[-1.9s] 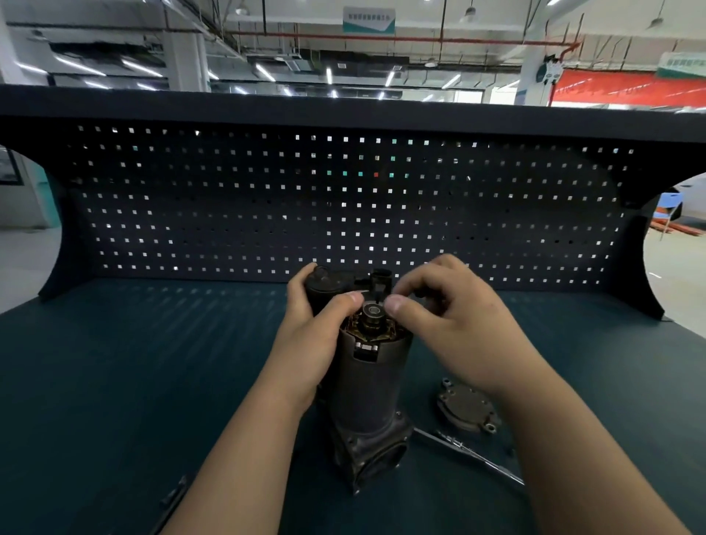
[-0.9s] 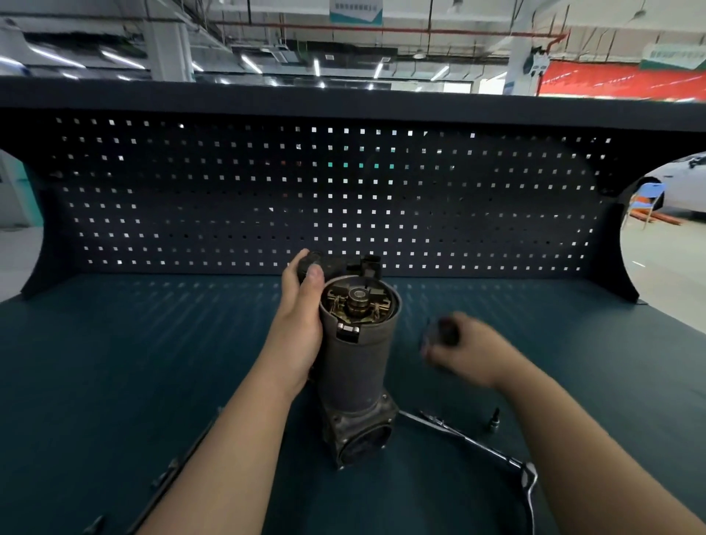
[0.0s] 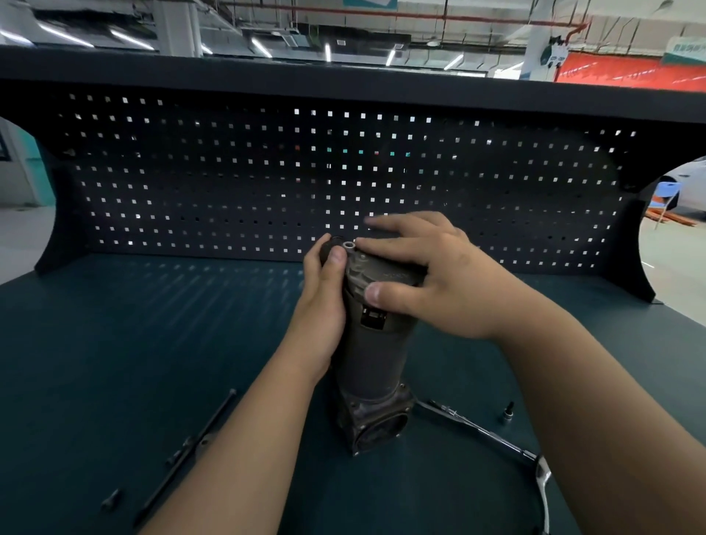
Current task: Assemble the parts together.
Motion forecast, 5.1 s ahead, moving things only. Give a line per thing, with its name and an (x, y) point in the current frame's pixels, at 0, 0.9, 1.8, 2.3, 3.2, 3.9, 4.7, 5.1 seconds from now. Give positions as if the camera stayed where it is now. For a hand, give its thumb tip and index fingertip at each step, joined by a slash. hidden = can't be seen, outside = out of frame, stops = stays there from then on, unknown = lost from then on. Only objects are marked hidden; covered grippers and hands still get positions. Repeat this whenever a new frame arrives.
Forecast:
round grey metal end cap: (384, 270) (383, 272) (390, 272) (393, 269) (394, 271) (393, 274) (386, 269) (438, 233)
left hand: (340, 247)/(337, 227) (363, 260)/(336, 232) (365, 249)/(343, 231) (367, 243)/(353, 237) (371, 245)/(357, 238) (365, 248)/(349, 236) (341, 232)/(347, 239) (328, 236)/(331, 235)
right hand: (362, 289)/(344, 237) (380, 249)/(362, 241) (399, 256)/(396, 230) (400, 263)/(388, 235) (395, 251)/(372, 270) (391, 252)/(375, 266) (396, 244)/(381, 252) (466, 201)/(470, 242)

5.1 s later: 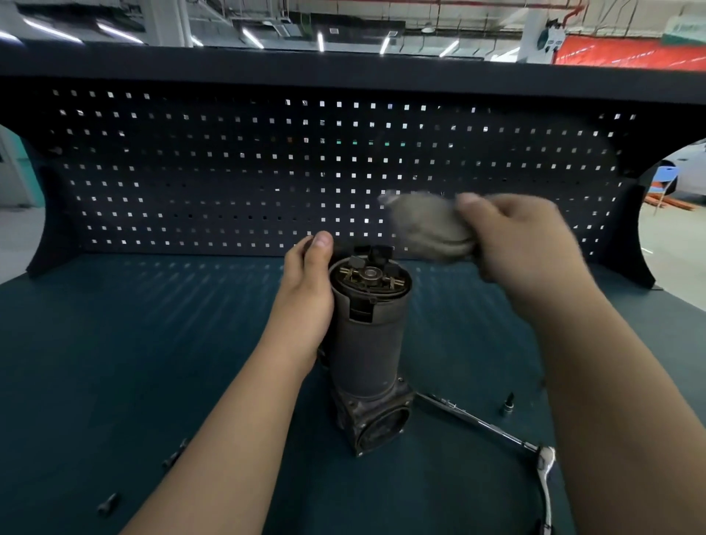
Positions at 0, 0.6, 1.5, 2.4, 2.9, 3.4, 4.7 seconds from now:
round grey metal end cap: (432, 226) (426, 372) stops
black brush holder ring with brass contacts: (371, 277) (371, 277) (377, 275) (375, 301) (491, 322) (307, 277) (366, 274)
left hand: (320, 232)/(324, 230) (363, 260)/(338, 228) (360, 254)/(340, 233) (357, 255)/(330, 224) (339, 254)/(316, 231) (286, 237)/(346, 235) (339, 259)/(321, 233)
right hand: (461, 192)/(467, 234) (418, 245)/(412, 279) (317, 206)/(318, 214) (358, 307)/(376, 312) (461, 240)/(458, 227) (314, 260)/(285, 240) (365, 248)/(349, 257)

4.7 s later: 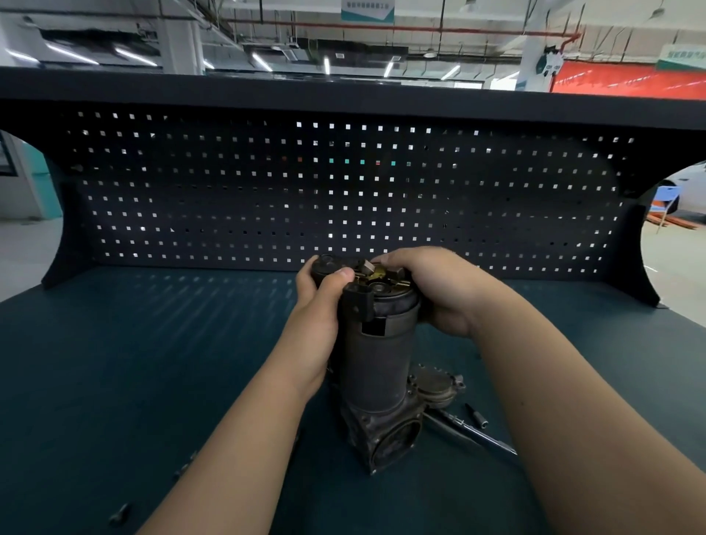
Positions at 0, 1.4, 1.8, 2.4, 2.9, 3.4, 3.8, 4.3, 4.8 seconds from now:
cylindrical motor housing with cast base: (376, 371) (373, 370) (376, 372) (371, 370) (370, 369) (370, 372) (388, 375) (396, 380) (407, 375)
black brush holder ring with brass contacts: (378, 288) (369, 285) (378, 288) (364, 256) (360, 256) (350, 282) (399, 297) (405, 295) (415, 291)
left hand: (352, 274)/(332, 248) (338, 262)/(333, 258) (349, 262)/(332, 252) (312, 245)/(342, 250) (305, 248)/(355, 260) (283, 242)/(358, 255) (388, 293)/(357, 245) (391, 291)/(344, 238) (401, 302)/(362, 242)
right hand: (376, 263)/(360, 272) (357, 250)/(348, 267) (372, 256)/(356, 261) (374, 232)/(361, 218) (361, 288)/(344, 216) (355, 301)/(350, 272) (414, 300)/(402, 237) (440, 263)/(399, 260) (451, 250)/(414, 252)

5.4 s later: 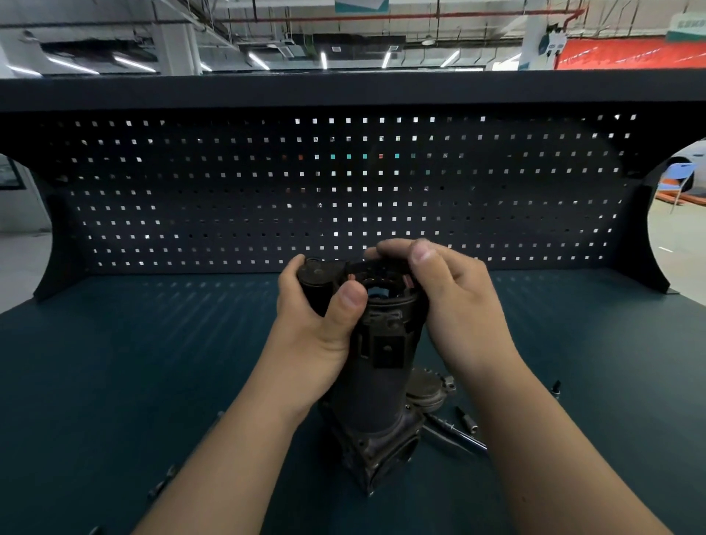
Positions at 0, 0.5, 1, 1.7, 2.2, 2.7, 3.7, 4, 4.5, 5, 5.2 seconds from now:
black brush holder ring with brass contacts: (384, 293) (392, 261) (395, 279) (379, 302) (384, 305) (388, 278) (447, 245) (386, 280) (386, 300) stops
left hand: (360, 306)/(317, 239) (301, 278)/(313, 243) (300, 262)/(312, 239) (346, 277)/(317, 241) (353, 286)/(323, 242) (319, 256)/(329, 246) (330, 265)/(315, 237) (331, 267)/(322, 239) (354, 278)/(323, 240) (350, 276)/(321, 243) (348, 265)/(319, 241)
right hand: (405, 241)/(370, 251) (440, 211)/(393, 232) (441, 212)/(384, 253) (389, 254)/(376, 285) (393, 271)/(369, 277) (396, 284)/(390, 235) (511, 191)/(440, 217) (416, 220)/(401, 272) (392, 258)/(371, 241) (393, 280)/(365, 248) (392, 277)/(364, 246)

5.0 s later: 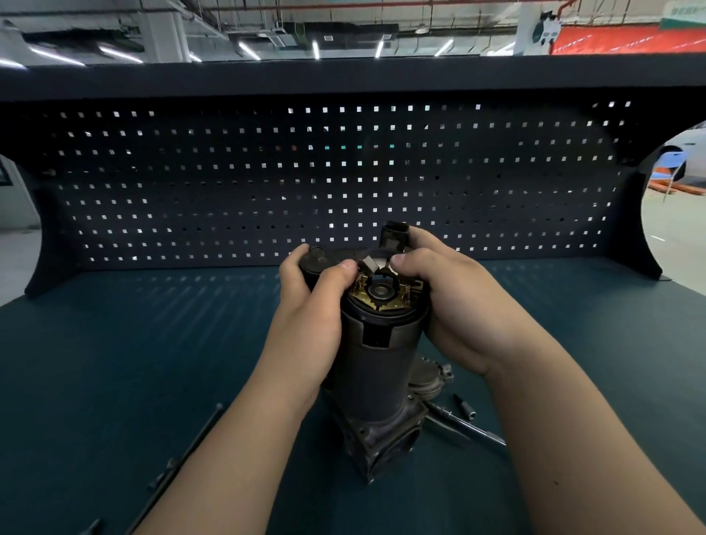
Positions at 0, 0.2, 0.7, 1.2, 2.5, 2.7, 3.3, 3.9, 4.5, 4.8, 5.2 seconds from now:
black brush holder ring with brass contacts: (383, 289) (382, 290) (374, 286) (389, 289) (380, 299) (380, 298) (370, 295) (397, 302) (398, 306) (397, 305) (395, 298)
left hand: (347, 264)/(317, 232) (346, 254)/(315, 230) (344, 238)/(311, 234) (354, 245)/(326, 229) (355, 261)/(323, 234) (359, 254)/(319, 233) (346, 255)/(309, 236) (375, 261)/(328, 231) (378, 267)/(324, 233) (375, 265)/(318, 234) (371, 258)/(318, 231)
right hand: (391, 268)/(362, 236) (390, 265)/(361, 234) (381, 254)/(353, 233) (375, 251)/(370, 257) (390, 276)/(368, 246) (388, 273)/(365, 248) (378, 256)/(357, 247) (396, 267)/(382, 248) (396, 270)/(378, 251) (391, 277)/(373, 247) (430, 252)/(403, 240)

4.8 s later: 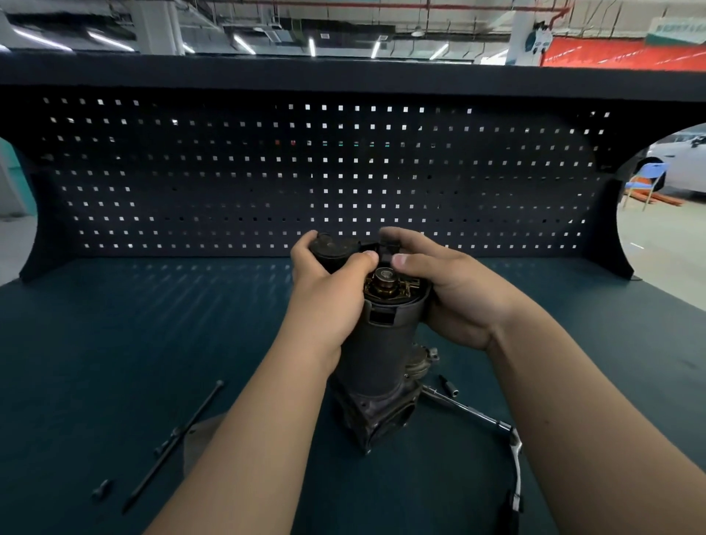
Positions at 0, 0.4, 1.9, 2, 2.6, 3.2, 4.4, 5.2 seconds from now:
round grey metal end cap: (419, 362) (419, 362) (419, 362) (419, 362) (419, 362) (419, 362) (374, 262) (395, 265)
left hand: (371, 248)/(319, 220) (368, 242)/(319, 217) (371, 252)/(327, 220) (373, 252)/(328, 221) (370, 253)/(328, 220) (349, 247)/(325, 222) (325, 238)/(344, 232) (351, 238)/(340, 218)
right hand: (386, 259)/(370, 233) (421, 238)/(397, 227) (405, 264)/(392, 268) (407, 266)/(396, 271) (427, 271)/(392, 269) (453, 302)/(436, 309) (366, 282)/(366, 239) (386, 283)/(385, 242)

